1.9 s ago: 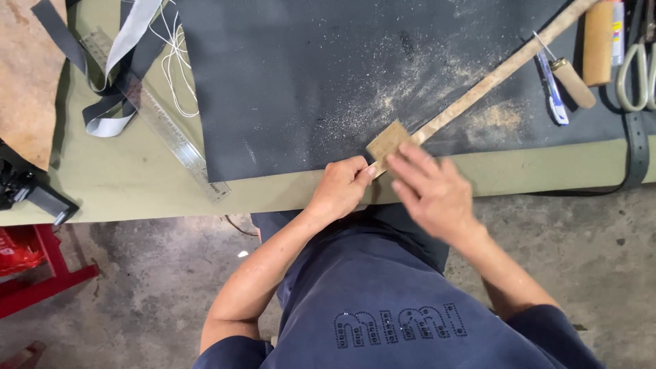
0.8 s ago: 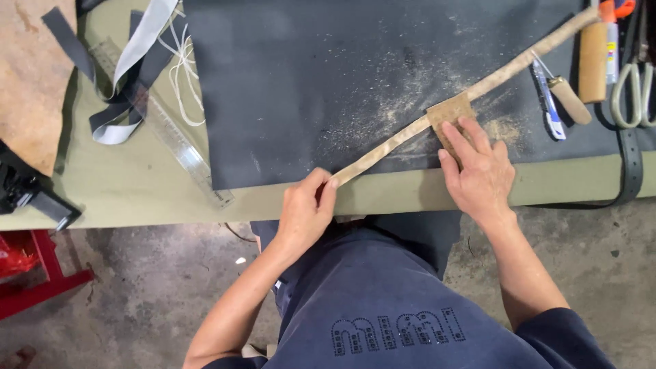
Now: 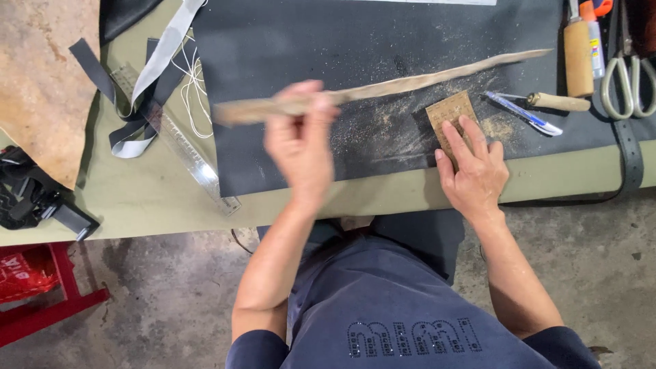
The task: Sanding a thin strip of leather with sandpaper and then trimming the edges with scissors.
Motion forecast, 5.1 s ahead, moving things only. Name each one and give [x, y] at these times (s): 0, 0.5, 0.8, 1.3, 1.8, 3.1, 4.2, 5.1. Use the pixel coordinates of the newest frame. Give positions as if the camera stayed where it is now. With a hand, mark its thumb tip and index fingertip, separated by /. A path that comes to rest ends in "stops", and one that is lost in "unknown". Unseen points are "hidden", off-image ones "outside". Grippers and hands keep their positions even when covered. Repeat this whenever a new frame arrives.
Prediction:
thin tan leather strip: [379, 89] [218, 225] [326, 225] [357, 180] [373, 170] [360, 175] [362, 167] [358, 179]
brown sandpaper piece: [459, 125] [460, 125] [461, 124] [460, 124] [429, 148] [441, 122] [432, 130] [432, 130]
large metal scissors: [626, 59] [626, 59] [626, 59] [626, 59] [626, 59] [626, 59] [626, 61] [427, 116]
left hand: [323, 97]/[314, 85] [133, 132]/[164, 126] [345, 189]/[345, 171] [355, 182]/[370, 181] [364, 180]/[370, 192] [350, 186]/[358, 199] [353, 178]/[354, 186] [340, 189]/[358, 185]
right hand: [439, 149]/[444, 126] [442, 146]/[444, 126] [443, 145]/[447, 125] [440, 147]/[446, 126] [418, 171]/[417, 148] [414, 142]/[417, 115] [616, 77]/[613, 80] [405, 150]/[415, 137]

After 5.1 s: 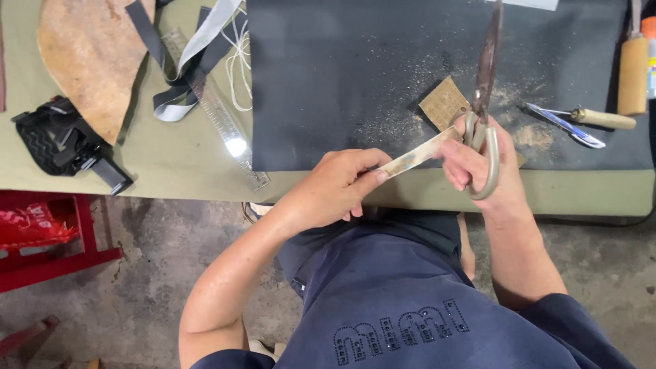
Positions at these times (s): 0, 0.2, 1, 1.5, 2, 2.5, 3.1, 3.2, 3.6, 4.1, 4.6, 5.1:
thin tan leather strip: [395, 167] [381, 154] [294, 81] [303, 74] [333, 60] [357, 77] [363, 81] [365, 82] [365, 82] [368, 82] [369, 85] [375, 88]
large metal scissors: [481, 111] [475, 95] [428, 150] [419, 163] [425, 191] stops
left hand: [380, 172]/[396, 172] [357, 159]/[376, 153] [354, 139]/[335, 112] [375, 158]/[373, 146] [386, 148]/[379, 108] [394, 153]/[389, 112] [395, 152]/[390, 112] [396, 152]/[392, 112] [398, 153]/[394, 114] [399, 159]/[396, 119] [402, 160]/[398, 122] [406, 163]/[403, 128]
right hand: [444, 146]/[456, 134] [449, 128]/[448, 130] [394, 167]/[408, 163] [400, 177]/[402, 179] [453, 220]/[404, 213] [426, 224]/[407, 216] [419, 214]/[412, 216] [418, 211]/[414, 219] [414, 209]/[419, 226] [417, 218]/[411, 216] [410, 211]/[417, 223] [419, 216]/[414, 220]

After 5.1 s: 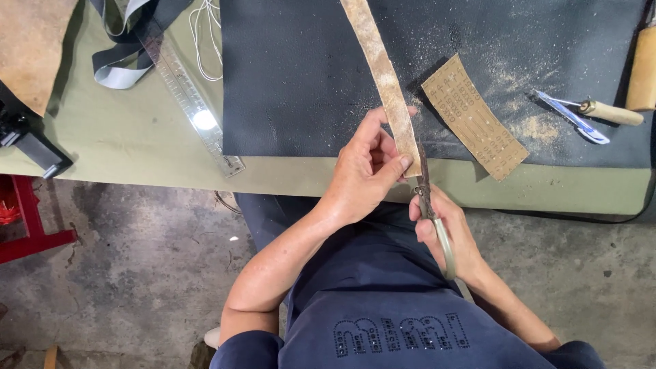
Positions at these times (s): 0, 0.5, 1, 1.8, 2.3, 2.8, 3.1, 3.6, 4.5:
thin tan leather strip: [378, 64] [374, 63] [375, 63] [381, 64] [374, 65] [359, 57] [368, 59] [367, 59] [372, 52]
right hand: [421, 221]/[410, 220] [409, 208]/[417, 231] [414, 204]/[415, 217] [417, 231]/[409, 206] [412, 210]/[420, 230] [410, 205]/[422, 223] [415, 209]/[416, 219] [406, 203]/[419, 223] [409, 203]/[422, 220]

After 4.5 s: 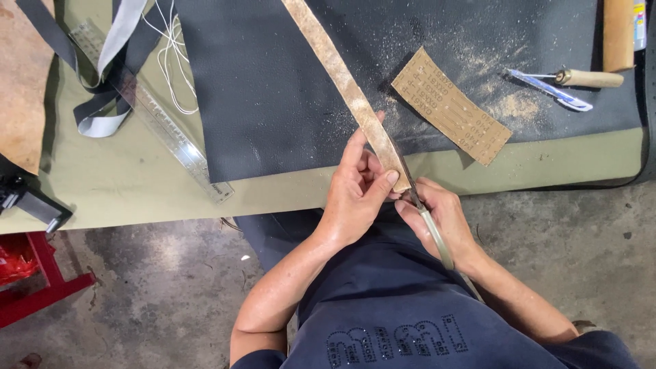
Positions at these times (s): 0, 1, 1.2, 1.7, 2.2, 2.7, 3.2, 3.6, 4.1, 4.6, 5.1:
thin tan leather strip: [332, 64] [296, 52] [296, 52] [296, 52] [296, 52] [296, 52] [298, 53] [298, 48] [228, 66] [271, 66] [328, 44]
large metal scissors: [413, 194] [427, 175] [431, 174] [520, 74] [503, 60] [501, 70] [506, 72] [506, 75] [507, 77] [475, 114] [413, 178]
tiny leather sliver: hidden hidden [405, 106] [372, 124] [336, 143] hidden hidden hidden hidden hidden hidden
left hand: [390, 172]/[372, 119] [357, 159]/[333, 122] [382, 146]/[382, 117] [395, 104]/[424, 89] [328, 155]/[326, 128] [303, 154]/[298, 142] [342, 119]/[307, 81] [346, 122]/[313, 78] [261, 139]/[260, 111] [320, 161]/[321, 136] [368, 136]/[342, 72]
right hand: [395, 203]/[411, 217] [482, 202]/[393, 195] [502, 203]/[399, 199] [575, 98]/[463, 109] [512, 79]/[456, 95] [504, 92]/[451, 97] [500, 94]/[455, 95] [495, 102]/[455, 98] [492, 100]/[457, 102] [500, 133]/[422, 137] [423, 212]/[395, 193]

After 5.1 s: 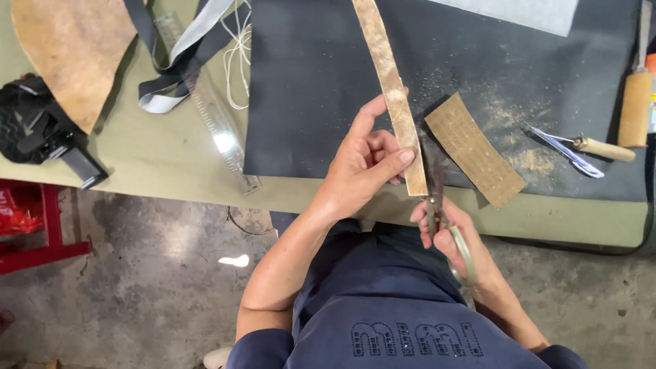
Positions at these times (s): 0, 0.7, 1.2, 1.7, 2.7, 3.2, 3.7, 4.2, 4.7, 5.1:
thin tan leather strip: [387, 72] [394, 84] [408, 92] [401, 94] [411, 95] [394, 100] [372, 86] [405, 104] [417, 119] [420, 127]
large metal scissors: [435, 203] [433, 211] [443, 213] [447, 201] [457, 189] [451, 209] [463, 204] [452, 184] [448, 205] [450, 210]
left hand: [406, 155]/[394, 97] [412, 163]/[396, 112] [426, 175]/[411, 122] [419, 183]/[414, 146] [425, 163]/[419, 156] [413, 121]/[410, 101] [376, 95]/[370, 96] [409, 133]/[401, 112] [423, 153]/[413, 128] [424, 160]/[416, 135]
right hand: [441, 234]/[414, 214] [424, 229]/[416, 228] [427, 219]/[425, 239] [418, 217]/[426, 217] [431, 212]/[436, 202] [420, 222]/[431, 214] [436, 220]/[443, 209] [458, 217]/[431, 210] [438, 224]/[424, 217] [437, 223]/[427, 216]

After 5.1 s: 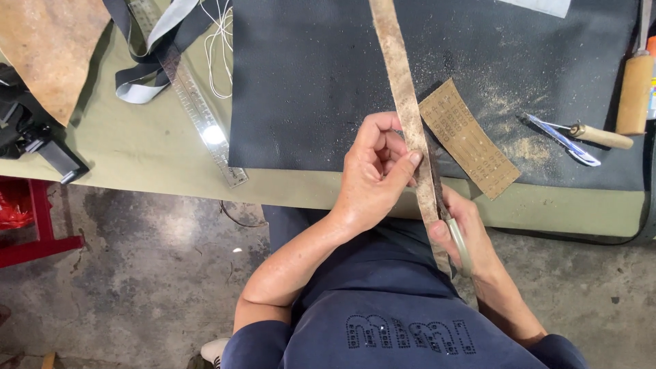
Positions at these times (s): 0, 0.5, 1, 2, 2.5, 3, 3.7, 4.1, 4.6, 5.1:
thin tan leather strip: [410, 118] [407, 120] [407, 125] [404, 130] [402, 140] [404, 144] [403, 150] stops
large metal scissors: [442, 205] [441, 210] [439, 209] [436, 212] [435, 216] [434, 219] [432, 218] [429, 218] [425, 213] [424, 213]
left hand: [414, 153]/[406, 126] [413, 152]/[402, 123] [411, 154]/[400, 127] [408, 156]/[397, 127] [407, 164]/[397, 137] [407, 165]/[397, 137] [403, 169]/[394, 141] stops
right hand: [427, 219]/[418, 211] [427, 234]/[412, 206] [420, 216]/[421, 217] [426, 239]/[404, 184] [409, 216]/[417, 225] [401, 213]/[416, 229] [413, 214]/[417, 225] [400, 207]/[410, 226] stops

